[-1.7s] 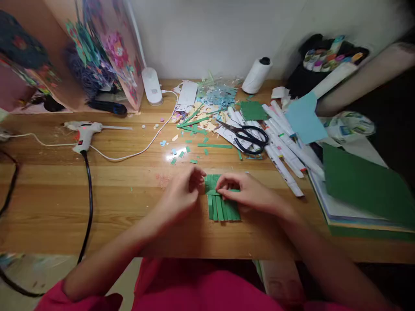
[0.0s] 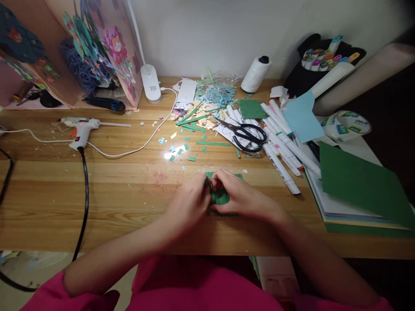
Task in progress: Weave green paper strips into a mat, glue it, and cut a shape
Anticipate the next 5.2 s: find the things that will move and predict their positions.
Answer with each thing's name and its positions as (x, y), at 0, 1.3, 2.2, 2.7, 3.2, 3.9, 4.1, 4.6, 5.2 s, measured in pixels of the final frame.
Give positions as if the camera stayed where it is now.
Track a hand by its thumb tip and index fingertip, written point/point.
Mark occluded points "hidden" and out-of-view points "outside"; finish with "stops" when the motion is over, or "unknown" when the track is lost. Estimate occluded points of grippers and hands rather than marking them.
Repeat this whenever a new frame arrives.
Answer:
green paper strip: hidden (223, 189) (232, 201) (225, 197) (226, 194) stops
left hand: (207, 189)/(212, 192) (207, 188)/(207, 192) (208, 193)/(209, 197) (206, 202)/(211, 200) (210, 208)/(215, 208) (219, 209)/(218, 202) stops
right hand: (213, 206)/(216, 192) (214, 186)/(215, 188) (219, 192)/(217, 192) (222, 197)/(220, 197) (221, 194)/(219, 196) stops

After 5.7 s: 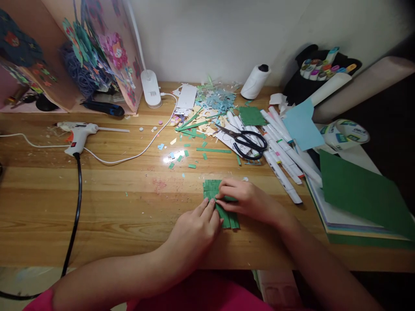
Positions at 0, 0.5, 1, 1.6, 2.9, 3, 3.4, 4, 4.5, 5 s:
green woven paper mat: (220, 205) (221, 205) (224, 208) (222, 204) (223, 204) (223, 204) (223, 205) (228, 207) (225, 204) (224, 203)
left hand: (220, 220)/(218, 213) (215, 207)/(213, 214) (220, 204)/(217, 199) (216, 199)/(216, 200) (217, 200)/(217, 199) (216, 199)/(217, 198) (217, 202)/(219, 202) (224, 199)/(221, 201) (223, 200)/(219, 203) (226, 202)/(221, 204)
right hand: (219, 199)/(220, 202) (221, 201)/(218, 197) (228, 225)/(212, 186) (227, 203)/(217, 194) (232, 199)/(226, 199) (232, 199)/(227, 199) (232, 199)/(231, 198) (232, 192)/(227, 196) (234, 204)/(231, 196) (229, 192)/(227, 187)

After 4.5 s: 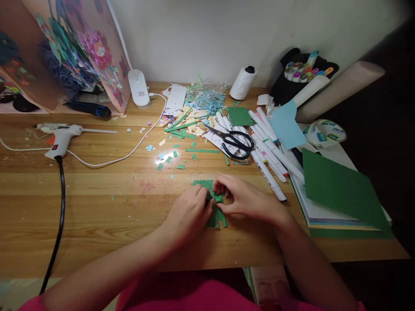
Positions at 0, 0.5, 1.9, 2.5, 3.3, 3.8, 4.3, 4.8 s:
green woven paper mat: (213, 204) (212, 203) (212, 205) (210, 200) (206, 202) (205, 203) (204, 203) (207, 204)
left hand: (211, 200)/(208, 203) (213, 202)/(209, 204) (213, 198)/(209, 199) (207, 212)/(215, 207) (216, 233)/(217, 214) (221, 234)/(217, 215) stops
right hand: (221, 204)/(218, 196) (217, 192)/(215, 187) (218, 186)/(216, 185) (223, 202)/(222, 200) (213, 200)/(216, 199) (210, 201)/(212, 200) (207, 200)/(209, 200) (217, 200)/(214, 199)

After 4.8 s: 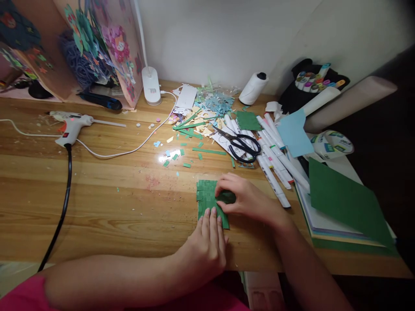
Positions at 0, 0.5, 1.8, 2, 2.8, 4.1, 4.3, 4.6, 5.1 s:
green paper strip: (209, 151) (209, 151) (209, 151) (209, 151) (205, 150) (213, 191) (214, 192) (217, 189) (219, 188)
left hand: (226, 236)/(221, 218) (225, 237)/(223, 219) (199, 160)/(200, 158) (196, 150)/(196, 150) (193, 154)/(192, 155) (197, 197)/(198, 198) (197, 201)/(197, 201) (195, 198)/(201, 201) (186, 167)/(184, 170)
right hand: (221, 201)/(219, 199) (229, 201)/(224, 196) (217, 189)/(218, 190) (220, 182)/(214, 178) (226, 177)/(217, 174) (220, 183)/(219, 185) stops

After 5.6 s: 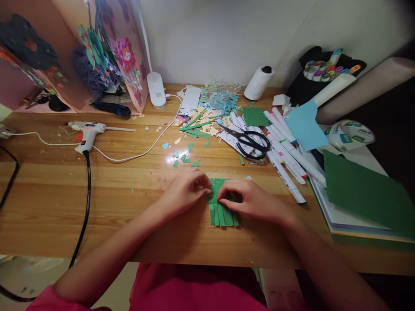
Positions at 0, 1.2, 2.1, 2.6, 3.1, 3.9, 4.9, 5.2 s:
green paper strip: (228, 198) (238, 195) (229, 204) (230, 202) (226, 203) (226, 203) hidden hidden
left hand: (208, 189)/(208, 189) (207, 211)/(211, 201) (213, 197)/(210, 201) (207, 197)/(213, 200) (208, 207)/(210, 198) (214, 192)/(219, 193) (216, 207)/(220, 203) (215, 203)/(219, 201)
right hand: (222, 200)/(219, 203) (230, 198)/(230, 200) (220, 205)/(220, 206) (220, 205)/(222, 207) (220, 205)/(224, 208) (220, 203)/(221, 206) (224, 207)/(218, 206) (224, 218)/(217, 194)

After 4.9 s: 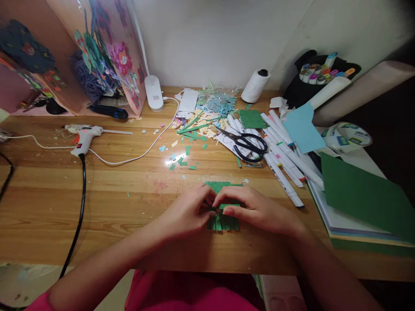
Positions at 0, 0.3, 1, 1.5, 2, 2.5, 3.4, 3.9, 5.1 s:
green paper strip: hidden hidden hidden (229, 208) (233, 206) (238, 205) (234, 202) (234, 201) (238, 206)
left hand: (213, 212)/(216, 207) (212, 207)/(216, 205) (213, 207)/(217, 201) (210, 207)/(216, 206) (219, 210)/(218, 209) (218, 209)/(223, 210) (224, 207)/(220, 207) (221, 206)/(220, 208) (221, 213)/(225, 211)
right hand: (220, 212)/(215, 211) (221, 223)/(214, 199) (217, 204)/(220, 198) (224, 201)/(224, 198) (229, 207)/(227, 206) (232, 208)/(229, 202) (232, 219)/(227, 198) (231, 216)/(227, 200) (241, 210)/(235, 205)

